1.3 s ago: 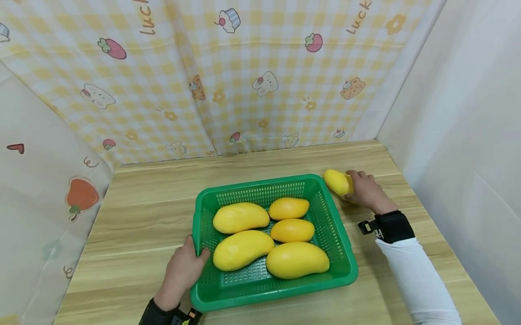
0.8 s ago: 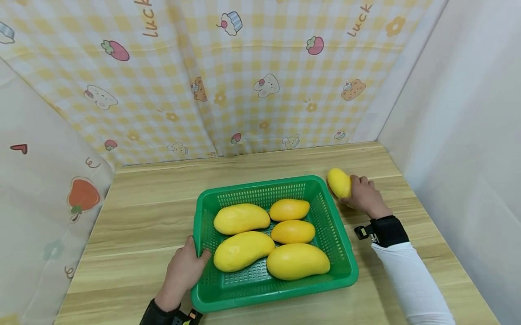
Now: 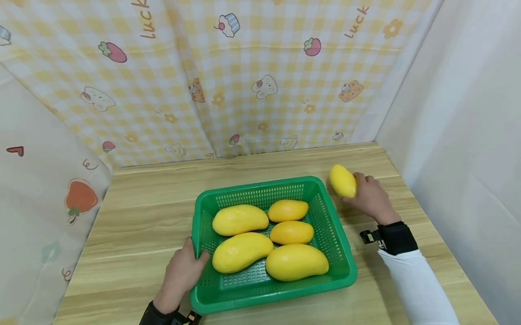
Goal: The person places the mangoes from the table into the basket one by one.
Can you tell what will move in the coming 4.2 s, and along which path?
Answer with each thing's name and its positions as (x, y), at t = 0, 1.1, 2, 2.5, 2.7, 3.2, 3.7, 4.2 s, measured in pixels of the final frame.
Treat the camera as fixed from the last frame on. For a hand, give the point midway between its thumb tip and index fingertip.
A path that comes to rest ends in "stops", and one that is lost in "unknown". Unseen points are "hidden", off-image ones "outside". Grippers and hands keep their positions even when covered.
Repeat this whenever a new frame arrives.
large yellow mango: (344, 181) (303, 192) (263, 236) (252, 257) (249, 265) (243, 273) (238, 279) (235, 278)
right hand: (349, 188) (309, 198) (266, 239) (255, 258) (254, 265) (245, 274) (240, 279) (237, 279)

